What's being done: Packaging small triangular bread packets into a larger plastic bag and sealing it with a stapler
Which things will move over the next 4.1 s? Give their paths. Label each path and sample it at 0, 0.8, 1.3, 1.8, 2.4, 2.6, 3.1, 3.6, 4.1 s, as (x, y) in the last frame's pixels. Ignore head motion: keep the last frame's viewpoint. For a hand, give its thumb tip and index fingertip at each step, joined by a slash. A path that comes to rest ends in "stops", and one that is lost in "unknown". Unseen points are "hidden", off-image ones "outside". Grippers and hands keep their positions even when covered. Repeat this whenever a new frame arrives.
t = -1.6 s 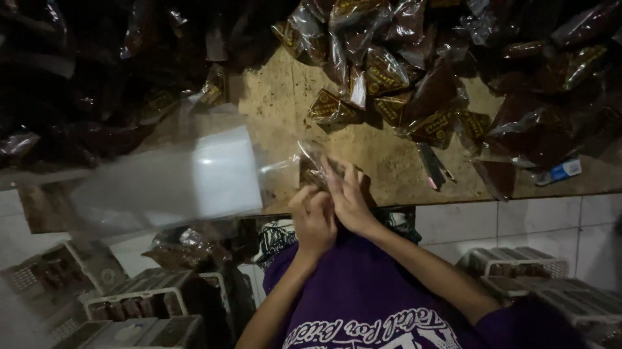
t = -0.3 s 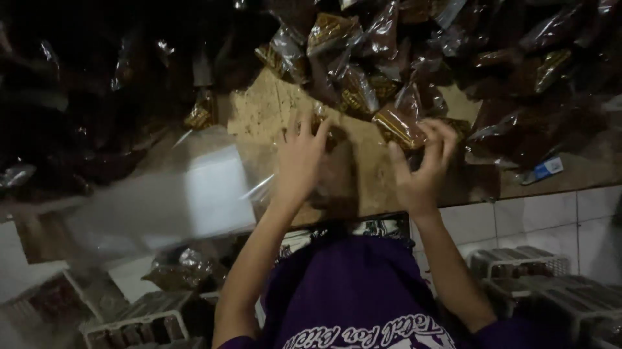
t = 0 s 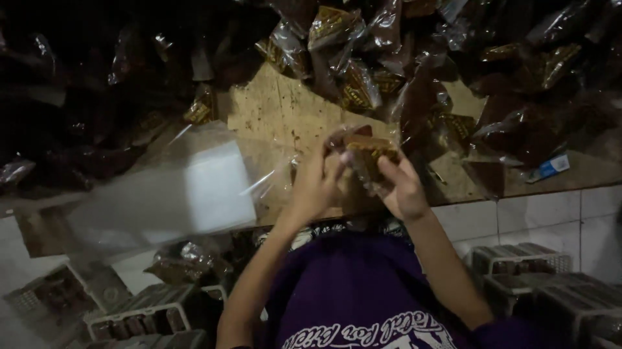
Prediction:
long clear plastic bag: (296, 179) (296, 182) (285, 180) (282, 155) (282, 153) (282, 155) (286, 149) (286, 153) (284, 161)
triangular bread packet: (323, 183) (312, 175) (282, 183) (268, 156) (272, 156) (273, 159) (277, 152) (274, 157) (273, 166)
triangular bread packet: (345, 141) (329, 191) hidden hidden hidden hidden hidden hidden hidden
triangular bread packet: (370, 158) (344, 196) (316, 190) (295, 163) (295, 153) (297, 158) (300, 152) (300, 160) (299, 167)
triangular bread packet: hidden hidden hidden hidden hidden hidden hidden (415, 119) (394, 114)
left hand: (347, 154)/(338, 125) (352, 218)/(334, 176) (306, 198)/(303, 169) (290, 186)/(293, 185) (319, 188)/(328, 168) (319, 186)/(318, 169) (307, 185)/(310, 178) (304, 196)/(308, 185) (304, 212)/(312, 202)
right hand: (378, 160)/(373, 136) (336, 200)/(345, 177) (327, 193)/(321, 178) (361, 158)/(389, 136) (422, 132)/(403, 95) (399, 135)/(409, 83) (412, 131)/(410, 86) (430, 133)/(432, 102) (402, 88)/(395, 92)

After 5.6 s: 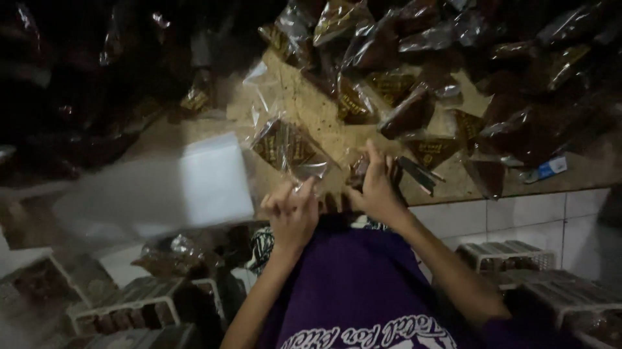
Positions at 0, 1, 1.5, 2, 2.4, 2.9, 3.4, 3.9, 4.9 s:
long clear plastic bag: (284, 141) (298, 157) (306, 156) (300, 145) (308, 163) (297, 156) (297, 156) (295, 139) (291, 139)
triangular bread packet: (269, 143) (285, 154) (293, 152) (280, 129) (280, 139) (280, 151) (280, 151) (263, 126) (260, 125)
triangular bread packet: (298, 147) (310, 163) (315, 159) (302, 140) (302, 146) (301, 152) (301, 152) (283, 125) (279, 125)
triangular bread packet: (362, 170) (339, 183) (348, 179) (321, 167) (321, 174) (317, 164) (312, 154) (308, 144) (301, 145)
triangular bread packet: (355, 103) (355, 103) (355, 103) (355, 103) (355, 103) (381, 108) (386, 162) hidden hidden
triangular bread packet: (409, 112) (409, 112) (409, 112) (409, 112) (409, 112) (413, 113) (397, 143) (389, 179) (344, 165)
left hand: (315, 189)/(314, 177) (331, 199)/(332, 194) (348, 188)/(344, 187) (365, 200)/(362, 192) (325, 159)/(298, 127) (366, 112)/(374, 103) (352, 137)/(350, 146) (335, 171)/(326, 147) (325, 167)/(322, 167)
right hand: (348, 185)/(365, 144) (347, 214)/(331, 195) (354, 178)/(357, 159) (344, 184)/(338, 170) (343, 195)/(329, 177) (384, 127)/(422, 114) (369, 149)/(395, 122) (378, 197)/(379, 174) (350, 164)/(345, 156)

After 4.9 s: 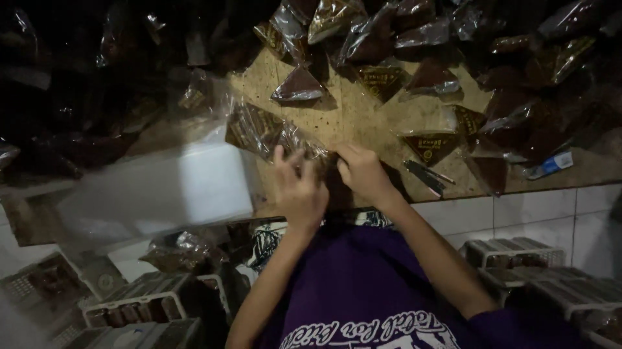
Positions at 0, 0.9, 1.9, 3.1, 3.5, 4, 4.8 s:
long clear plastic bag: (277, 138) (281, 123) (274, 103) (287, 124) (289, 122) (301, 136) (305, 119)
triangular bread packet: (243, 126) (235, 84) (239, 75) (237, 96) (238, 94) (251, 105) (261, 104)
triangular bread packet: (264, 125) (262, 91) (265, 83) (261, 98) (261, 96) (272, 109) (285, 103)
triangular bread packet: (288, 143) (271, 128) (272, 117) (281, 129) (280, 126) (289, 136) hidden
triangular bread packet: (326, 162) (299, 143) (301, 128) (313, 131) (310, 129) (315, 140) hidden
triangular bread packet: (298, 87) (298, 87) (364, 118) (340, 155) (339, 151) (333, 163) hidden
triangular bread packet: (430, 146) (430, 146) (395, 124) (352, 167) (358, 169) (352, 168) hidden
left hand: (313, 164)/(310, 163) (311, 187)/(315, 178) (318, 164)/(326, 146) (349, 186)/(349, 184) (355, 174)/(346, 160) (367, 192)/(358, 180) (357, 177)/(356, 138)
right hand: (339, 159)/(333, 150) (357, 179)/(363, 149) (349, 128)/(374, 87) (347, 167)/(346, 146) (352, 185)/(347, 172) (358, 202)/(368, 191) (386, 145)/(367, 138)

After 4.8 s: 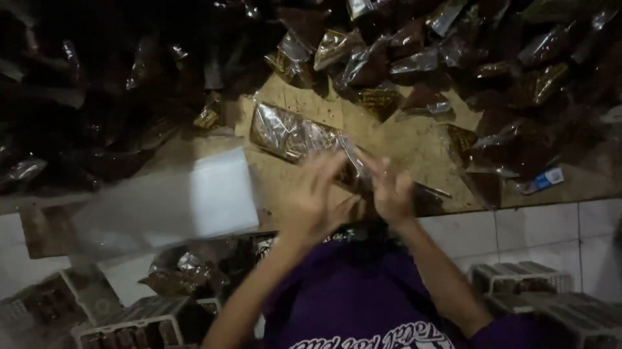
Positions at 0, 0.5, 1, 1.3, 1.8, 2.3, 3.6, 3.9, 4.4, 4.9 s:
long clear plastic bag: (306, 141) (371, 190) (360, 207) (340, 226) (341, 203) (333, 198) (334, 191) (323, 193) (340, 188) (321, 211)
small stapler with pink tip: (430, 193) (430, 193) (430, 193) (430, 193) (430, 193) (430, 193) (393, 164) (367, 198) (406, 177) (407, 199)
left hand: (355, 194)/(353, 158) (373, 223)/(373, 172) (347, 206)/(347, 211) (360, 248)/(343, 223) (339, 222)/(337, 214) (353, 218)/(343, 222) (338, 203)/(331, 187) (342, 207)/(325, 198) (369, 209)/(362, 198) (342, 252)/(339, 230)
right hand: (381, 165)/(363, 159) (416, 202)/(442, 133) (403, 189)/(405, 203) (358, 237)/(365, 244) (360, 212)/(356, 198) (356, 231)/(355, 226) (436, 120)/(404, 130) (384, 211)/(385, 186) (449, 177)/(419, 161) (377, 224)/(371, 188)

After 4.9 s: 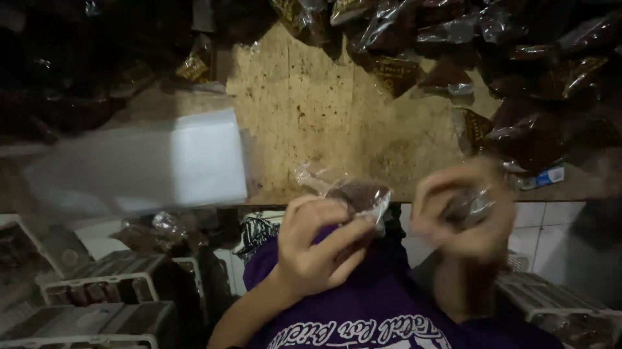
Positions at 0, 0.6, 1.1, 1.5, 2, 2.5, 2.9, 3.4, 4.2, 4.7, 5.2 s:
long clear plastic bag: (350, 196) (339, 220) (342, 217) (77, 293) hidden hidden hidden hidden hidden hidden hidden
long clear plastic bag: hidden hidden hidden hidden (131, 175) (161, 161) (171, 160) (189, 158) (205, 148) (212, 152) (214, 147)
small stapler with pink tip: (468, 206) (433, 287) (432, 248) (398, 184) (401, 178) (420, 151) (425, 138) hidden hidden (434, 143) (434, 143)
triangular bread packet: hidden hidden hidden hidden hidden hidden hidden hidden (351, 74) (313, 124) (315, 124)
left hand: (364, 243)/(370, 221) (357, 265)/(344, 277) (338, 226)/(327, 206) (161, 260)/(76, 316) (236, 171)/(206, 173) (213, 158)/(227, 164) (237, 158)/(219, 170) (265, 155)/(260, 170) (293, 164)/(284, 155) (290, 165)/(271, 155) (289, 168)/(275, 163)
right hand: (419, 224)/(424, 184) (371, 264)/(379, 262) (373, 245)/(383, 233) (370, 175)/(372, 162) (371, 170)/(374, 159) (398, 145)/(407, 140) (409, 138)/(430, 126) (405, 107)/(421, 89) (363, 38)/outside (312, 135)/(324, 101) (327, 140)/(315, 125)

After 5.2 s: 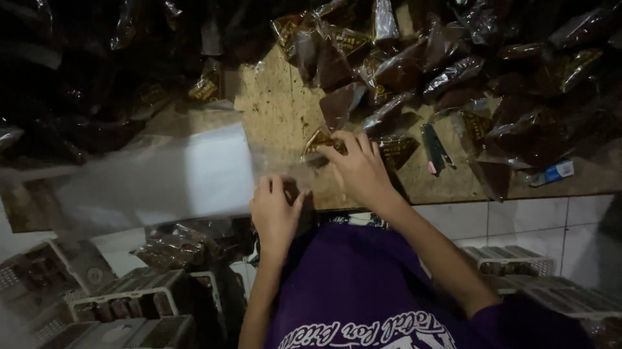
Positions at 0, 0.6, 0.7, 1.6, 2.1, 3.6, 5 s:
long clear plastic bag: (228, 176) (227, 180) (229, 180) (245, 159) (251, 156) (280, 147) (284, 146)
triangular bread packet: (322, 145) (321, 146) (322, 153) (339, 153) (334, 186) hidden (288, 146)
triangular bread packet: (340, 104) (310, 104) (306, 104) hidden hidden hidden hidden
left hand: (301, 189)/(288, 186) (310, 190)/(294, 188) (310, 192)/(293, 184) (320, 188)/(306, 170) (298, 183)/(302, 184) (346, 152)/(338, 147) (306, 180)/(308, 161)
right hand: (335, 160)/(322, 147) (302, 163)/(315, 139) (308, 164)/(329, 132) (320, 163)/(354, 129) (351, 208)/(333, 163) (367, 144)/(370, 119) (337, 185)/(331, 177)

